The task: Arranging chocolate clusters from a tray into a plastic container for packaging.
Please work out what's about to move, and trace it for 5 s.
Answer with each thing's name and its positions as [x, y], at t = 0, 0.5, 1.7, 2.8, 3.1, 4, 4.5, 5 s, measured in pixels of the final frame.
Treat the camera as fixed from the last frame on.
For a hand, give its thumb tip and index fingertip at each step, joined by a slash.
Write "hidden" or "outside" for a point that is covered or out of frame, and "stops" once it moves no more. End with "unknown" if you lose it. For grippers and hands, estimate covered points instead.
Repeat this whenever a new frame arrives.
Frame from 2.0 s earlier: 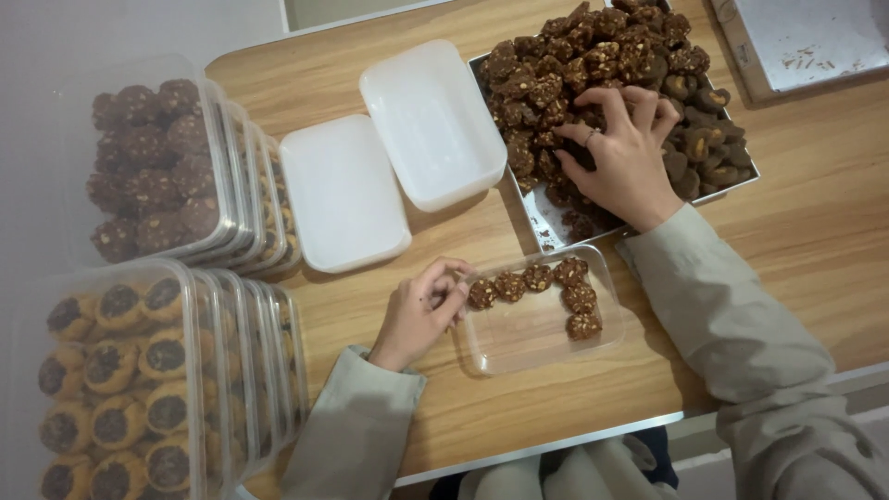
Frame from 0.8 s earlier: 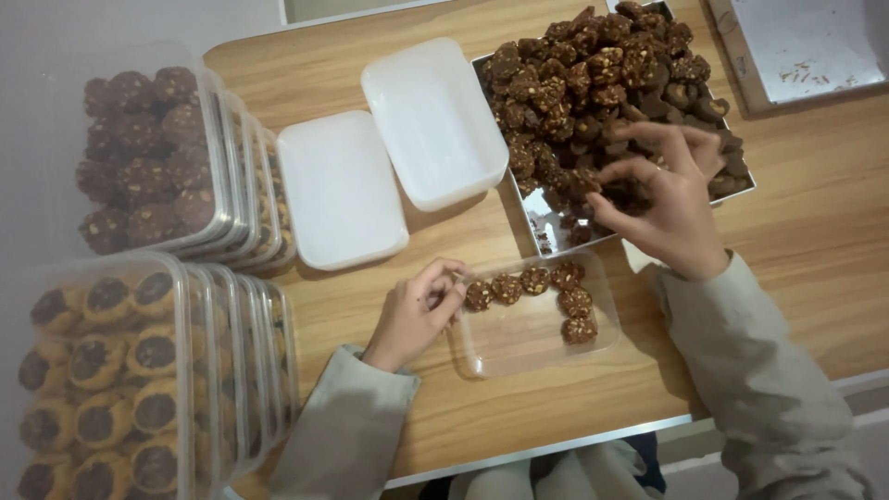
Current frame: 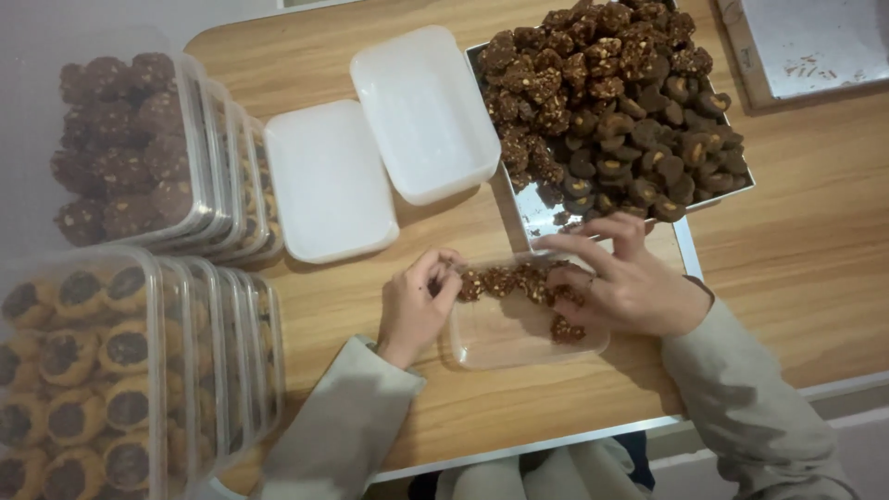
nutty chocolate cluster: [563, 294] [536, 306] stops
right hand: [553, 298]/[566, 283] [546, 314]/[551, 293] [535, 317]/[545, 291] [533, 317]/[546, 291] [534, 319]/[543, 291] [540, 202]/[533, 178] [551, 200]/[546, 170] [581, 193]/[603, 175]

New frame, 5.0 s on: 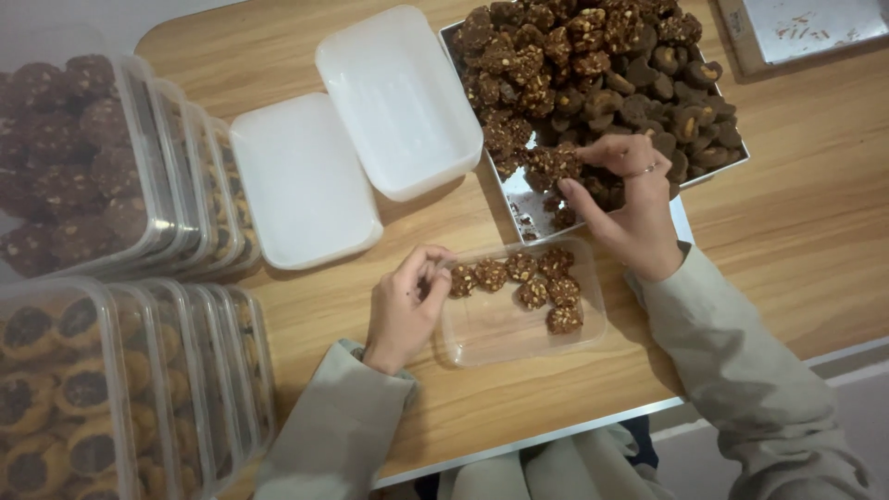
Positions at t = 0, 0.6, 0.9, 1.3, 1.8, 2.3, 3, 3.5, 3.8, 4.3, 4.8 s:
nutty chocolate cluster: [554, 164] [546, 196] [549, 196] [565, 189] [600, 187] [591, 208] [535, 315] [535, 325] stops
right hand: [568, 177]/[591, 156] [543, 209]/[557, 174] [544, 210]/[558, 177] [569, 203]/[572, 168] [624, 189]/[569, 165] [621, 208]/[569, 194] [544, 334]/[520, 303] [544, 341]/[528, 311] [541, 340]/[521, 314] [547, 337]/[521, 313] [548, 338]/[515, 316]

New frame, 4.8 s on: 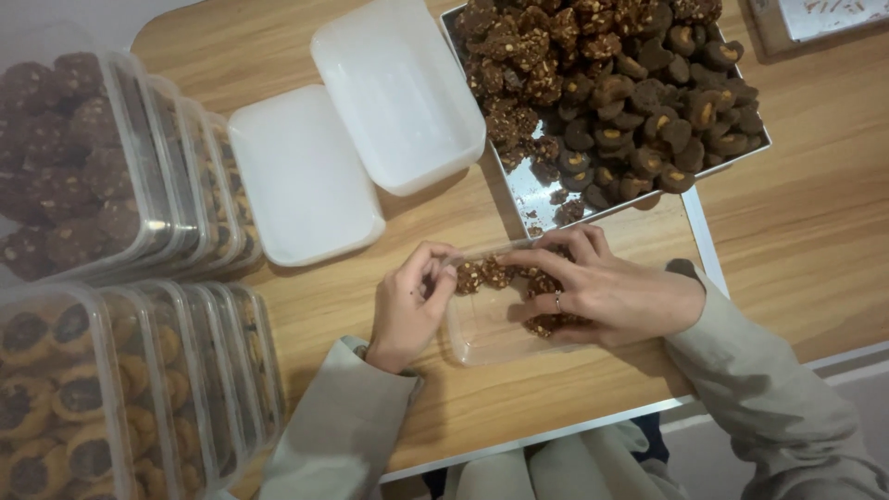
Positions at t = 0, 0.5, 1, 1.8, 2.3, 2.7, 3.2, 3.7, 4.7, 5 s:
right hand: [556, 335]/[521, 312] [558, 336]/[526, 317] [560, 336]/[530, 316] [561, 337]/[530, 318] [551, 332]/[533, 317] [551, 337]/[517, 316] [553, 333]/[510, 306] [548, 344]/[505, 302] [497, 179]/[492, 151] [504, 170]/[495, 145]

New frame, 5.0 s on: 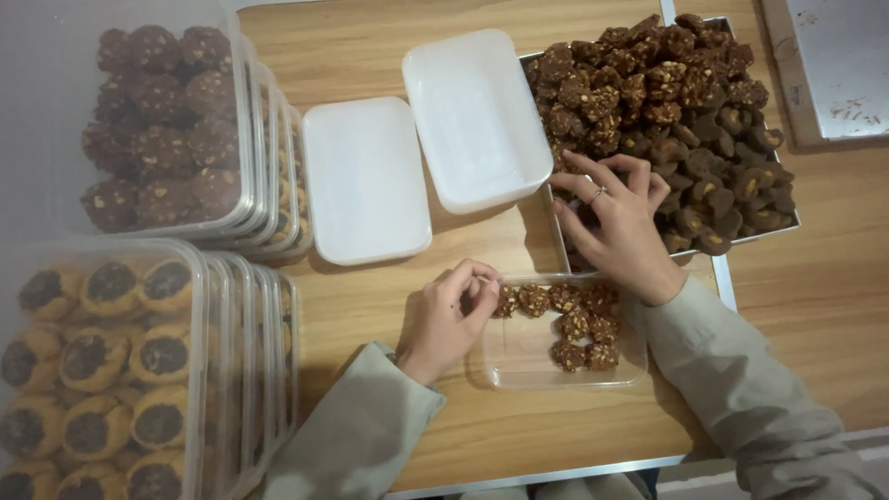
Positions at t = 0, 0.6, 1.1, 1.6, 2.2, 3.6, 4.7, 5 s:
nutty chocolate cluster: hidden [575, 169] [607, 193] [640, 239] [639, 255] [674, 256] [553, 324] [549, 328]
right hand: [558, 205]/[552, 180] [583, 185]/[587, 173] [603, 211]/[628, 173] [620, 256]/[670, 246] [628, 264]/[673, 258] [712, 243]/[666, 247] [549, 337]/[547, 320] [543, 343]/[542, 324]

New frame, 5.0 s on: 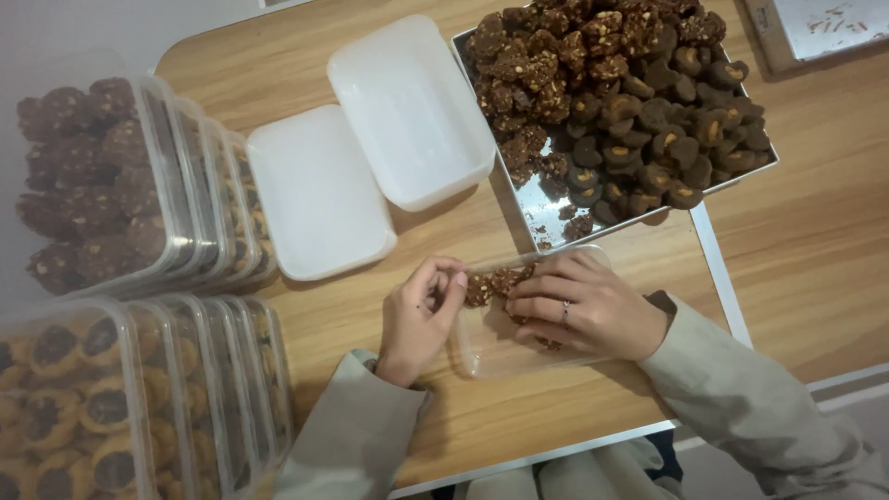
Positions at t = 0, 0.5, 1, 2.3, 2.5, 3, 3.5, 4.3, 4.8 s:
right hand: [514, 329]/[508, 310] [511, 336]/[508, 315] [511, 336]/[511, 314] [512, 329]/[520, 317] [512, 327]/[522, 317] [510, 332]/[528, 317] [569, 223]/[565, 216] [540, 162]/[516, 155] [540, 158]/[539, 147]

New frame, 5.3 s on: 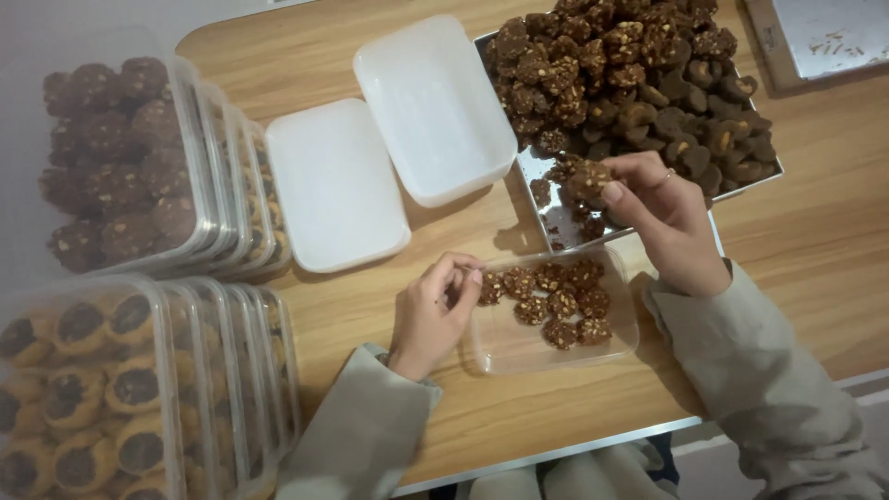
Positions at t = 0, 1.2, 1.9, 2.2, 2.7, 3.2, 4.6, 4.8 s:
nutty chocolate cluster: [588, 182] [603, 198] [620, 200] [619, 200] [618, 200] [616, 207] [540, 329] [541, 335]
left hand: [475, 277]/[483, 271] [475, 278]/[483, 272] [474, 280]/[483, 275] [473, 283]/[481, 277] [475, 283]/[482, 277] [484, 267]/[483, 279] [521, 271]/[534, 241] [519, 268]/[534, 240]
right hand: [609, 191]/[598, 172] [600, 228]/[604, 175] [654, 202]/[599, 188] [651, 208]/[598, 190] [648, 213]/[601, 190] [637, 218]/[607, 190] [544, 348]/[537, 314] [548, 348]/[539, 320]

